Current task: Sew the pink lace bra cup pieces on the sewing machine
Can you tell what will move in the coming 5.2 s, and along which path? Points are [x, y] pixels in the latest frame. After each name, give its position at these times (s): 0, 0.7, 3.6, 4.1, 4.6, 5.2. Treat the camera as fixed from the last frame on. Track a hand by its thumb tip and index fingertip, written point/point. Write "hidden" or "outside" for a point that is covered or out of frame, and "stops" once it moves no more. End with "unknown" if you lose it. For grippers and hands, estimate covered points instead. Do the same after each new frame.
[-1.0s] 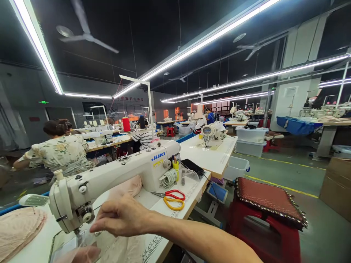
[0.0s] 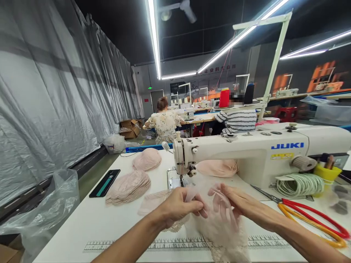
sheer pale pink mesh piece: [211, 208] [193, 234] [238, 198] [230, 189] [234, 188] [202, 251]
left hand: [204, 210]/[207, 213] [198, 246]/[204, 256] unknown
right hand: [218, 184]/[213, 202] [221, 206]/[213, 209] [247, 183]/[238, 183] [220, 168]/[220, 169] [236, 163]/[236, 173] [196, 205]/[216, 221]

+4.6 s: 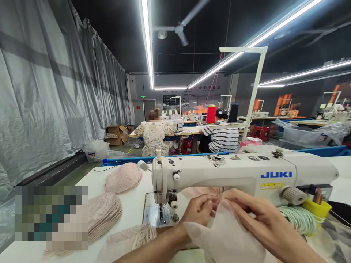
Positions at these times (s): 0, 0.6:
sheer pale pink mesh piece: [222, 235] outside
left hand: [216, 193]/[221, 203] outside
right hand: [225, 201]/[225, 215] outside

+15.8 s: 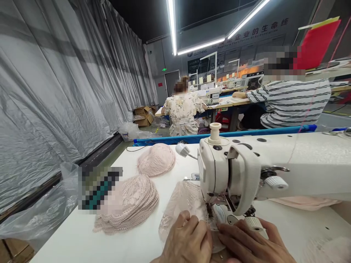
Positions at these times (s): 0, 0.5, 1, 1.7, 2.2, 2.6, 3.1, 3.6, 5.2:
pink lace bra cup piece: [185, 207] [182, 199] outside outside outside outside outside outside [213, 251]
left hand: [231, 259]/[206, 237] [219, 253]/[203, 217] outside/[205, 235] outside outside [186, 260]/[203, 253] outside/[210, 227] outside [211, 241]/[205, 238]

